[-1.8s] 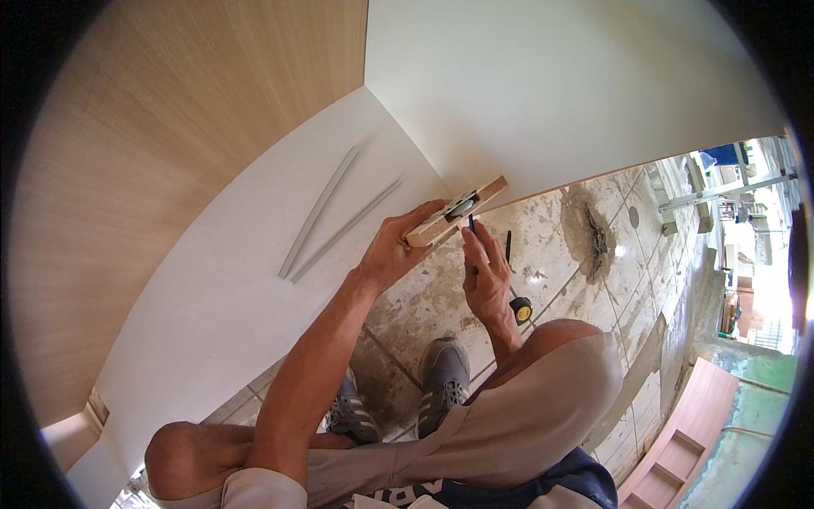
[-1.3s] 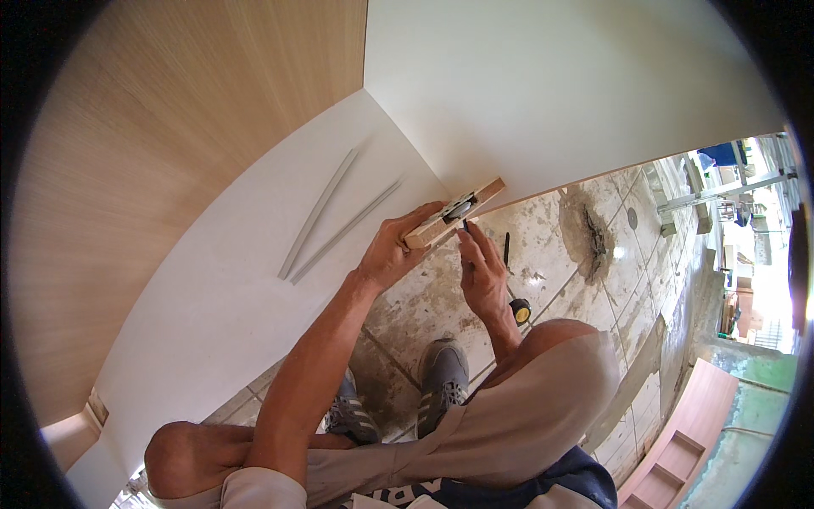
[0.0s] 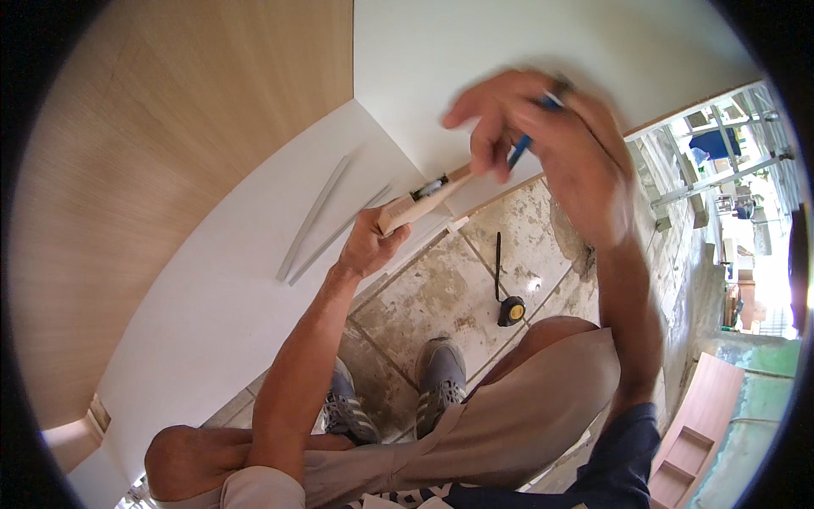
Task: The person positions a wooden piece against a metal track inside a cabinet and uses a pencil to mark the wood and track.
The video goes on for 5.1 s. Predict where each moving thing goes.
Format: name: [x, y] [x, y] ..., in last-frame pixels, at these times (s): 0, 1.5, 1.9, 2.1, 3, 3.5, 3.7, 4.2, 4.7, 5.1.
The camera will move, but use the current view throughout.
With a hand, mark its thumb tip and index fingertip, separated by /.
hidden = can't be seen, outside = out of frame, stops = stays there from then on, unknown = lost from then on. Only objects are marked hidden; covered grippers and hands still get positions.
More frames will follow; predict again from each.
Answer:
wooden block with metal roller hardware: [426, 199] [411, 158] [407, 194] [417, 190] [406, 222] [414, 224] [417, 238] [434, 232] [434, 231] [429, 200]
blue pencil: [533, 127] [413, 121] [404, 161] [414, 149] [399, 190] [415, 201] [438, 232] [471, 240] [489, 243] [532, 183]
aluminium track strip: [337, 235] [384, 233] [398, 239] [402, 240] [368, 249] [372, 246] [383, 244] [384, 248] [386, 242] [384, 239]
left hand: [412, 225]/[412, 221] [387, 232]/[387, 223] [410, 235]/[405, 220] [410, 241]/[402, 219] [374, 251]/[374, 240] [377, 253]/[378, 241] [380, 250]/[386, 242] [388, 254]/[395, 246] [390, 257]/[391, 221] [399, 212]/[402, 170]
right hand: [524, 100]/[485, 138] [471, 134]/[459, 129] [455, 168]/[444, 165] [462, 162]/[452, 157] [443, 194]/[441, 192] [451, 200]/[438, 193] [465, 227]/[455, 217] [489, 236]/[479, 222] [500, 228]/[489, 218] [484, 210]/[489, 174]

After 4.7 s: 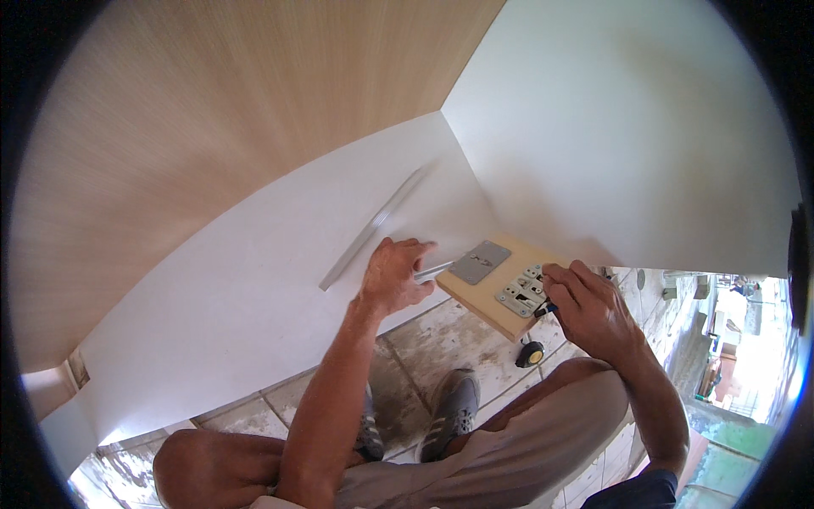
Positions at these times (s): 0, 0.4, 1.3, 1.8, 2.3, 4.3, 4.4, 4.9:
wooden block with metal roller hardware: [499, 282] [524, 268] [498, 297] [488, 283] [486, 283] [485, 271] [485, 270] [482, 254]
blue pencil: [548, 308] [611, 275] [570, 277] [534, 282] [532, 278] [536, 263] [533, 256] [517, 229]
left hand: [431, 285]/[440, 250] [501, 278]/[507, 231] [412, 250]/[420, 226] [421, 281]/[434, 267] [424, 284]/[436, 269] [431, 289]/[439, 274] [432, 289]/[439, 274] [473, 276]/[471, 244]
right hand: [559, 295]/[556, 286] [563, 285]/[579, 256] [546, 306]/[542, 285] [519, 298]/[516, 285] [521, 294]/[515, 283] [522, 280]/[514, 263] [521, 278]/[512, 261] [509, 257]/[501, 242]

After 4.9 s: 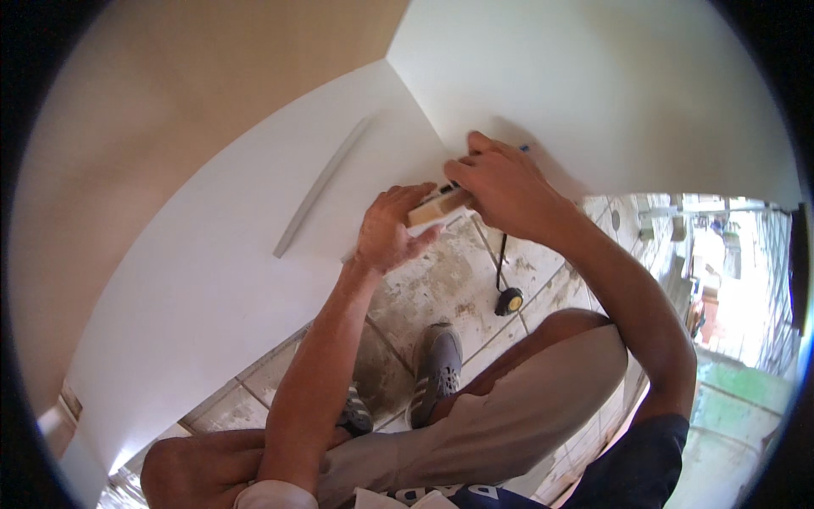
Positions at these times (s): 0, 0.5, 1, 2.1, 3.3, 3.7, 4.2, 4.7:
blue pencil: [483, 169] [684, 205] [477, 183] [457, 179] stops
aluminium track strip: [401, 230] [401, 230] [401, 230] [401, 230] [422, 224] [425, 222] stops
left hand: [441, 224]/[435, 190] [446, 215]/[451, 191] [444, 206]/[435, 200] [449, 208]/[438, 196] [411, 217]/[409, 201] [406, 218]/[405, 213] [409, 218]/[407, 208] [408, 218]/[408, 204]
right hand: [477, 200]/[467, 184] [641, 232]/[653, 206] [518, 194]/[501, 180] [494, 190]/[484, 180] [494, 182]/[489, 178] [493, 186]/[487, 182] stops

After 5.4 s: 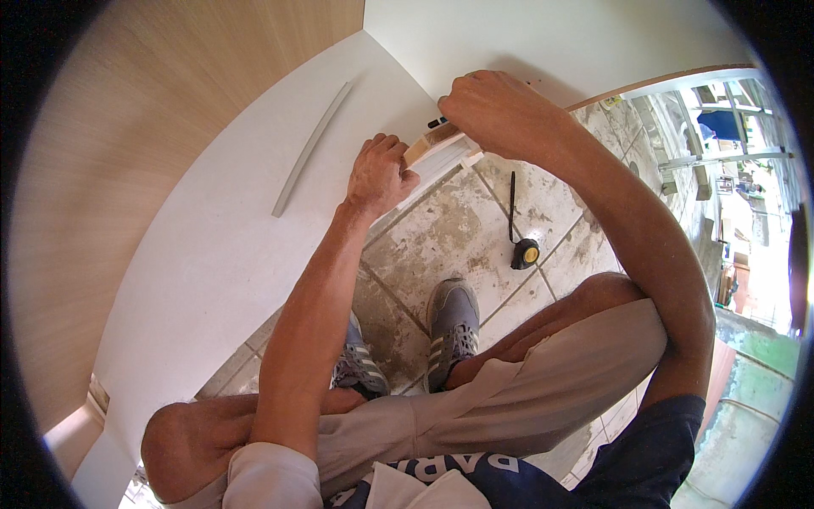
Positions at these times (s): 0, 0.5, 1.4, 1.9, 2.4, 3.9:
right hand: [478, 120]/[470, 114] [477, 121]/[470, 115] [478, 124]/[473, 118] [474, 120]/[470, 116] [475, 121]/[470, 120] [458, 121]/[460, 121]

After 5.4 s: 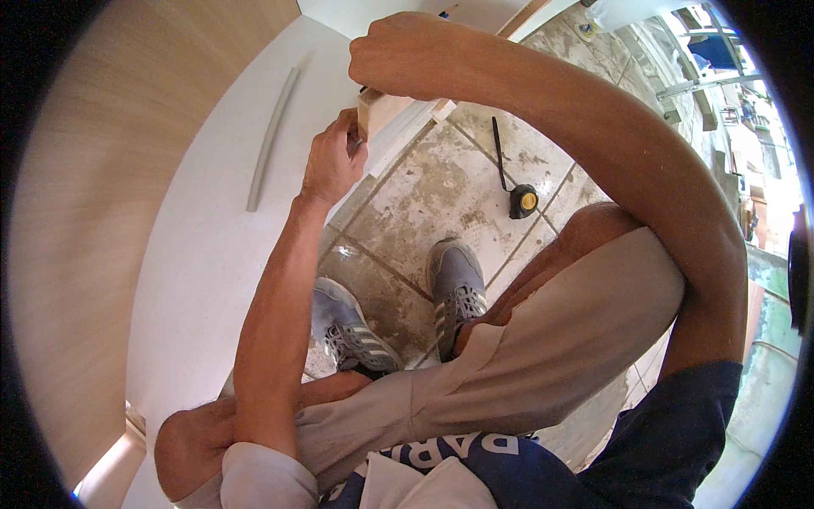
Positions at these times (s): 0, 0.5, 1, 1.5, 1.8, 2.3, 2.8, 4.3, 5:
wooden block with metal roller hardware: [385, 108] [388, 107] [388, 106] [390, 105] [394, 102] [395, 103] [393, 102] [390, 104] [399, 85]
blue pencil: [445, 14] [372, 87] [372, 88] [375, 88] [374, 88] [378, 89] [376, 88] [373, 87] [719, 98]
left hand: [363, 143]/[362, 118] [365, 143]/[365, 117] [366, 143]/[366, 117] [371, 139]/[368, 118] [383, 134]/[375, 110] [384, 132]/[376, 120] [384, 132]/[377, 124] [398, 116]/[393, 109] [391, 116]/[384, 115]
right hand: [402, 76]/[397, 73] [402, 78]/[398, 72] [404, 76]/[406, 71] [407, 72]/[404, 69] [411, 72]/[405, 68] [417, 72]/[410, 70] [412, 70]/[405, 67] [410, 77]/[400, 71] [669, 68]/[653, 65]

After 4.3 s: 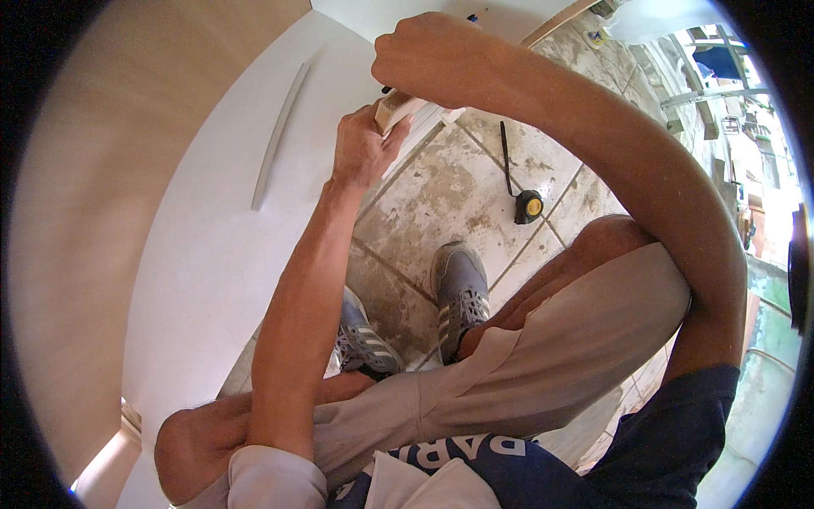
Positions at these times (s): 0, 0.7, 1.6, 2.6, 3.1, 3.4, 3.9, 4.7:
wooden block with metal roller hardware: [403, 106] [411, 86] [375, 91] [362, 95] stops
blue pencil: [388, 88] [731, 122] [462, 174] [449, 133] [443, 125] [431, 131] [436, 126] [445, 121]
left hand: [409, 118]/[405, 110] [402, 118]/[395, 116] [384, 119]/[369, 96] [371, 117]/[352, 91] [378, 118]/[360, 94] stops
right hand: [425, 79]/[415, 73] [686, 90]/[670, 85] [470, 169]/[450, 165] [447, 133]/[445, 118] [440, 124]/[442, 108] [427, 136]/[430, 119] [432, 132]/[435, 115] [442, 121]/[440, 108]

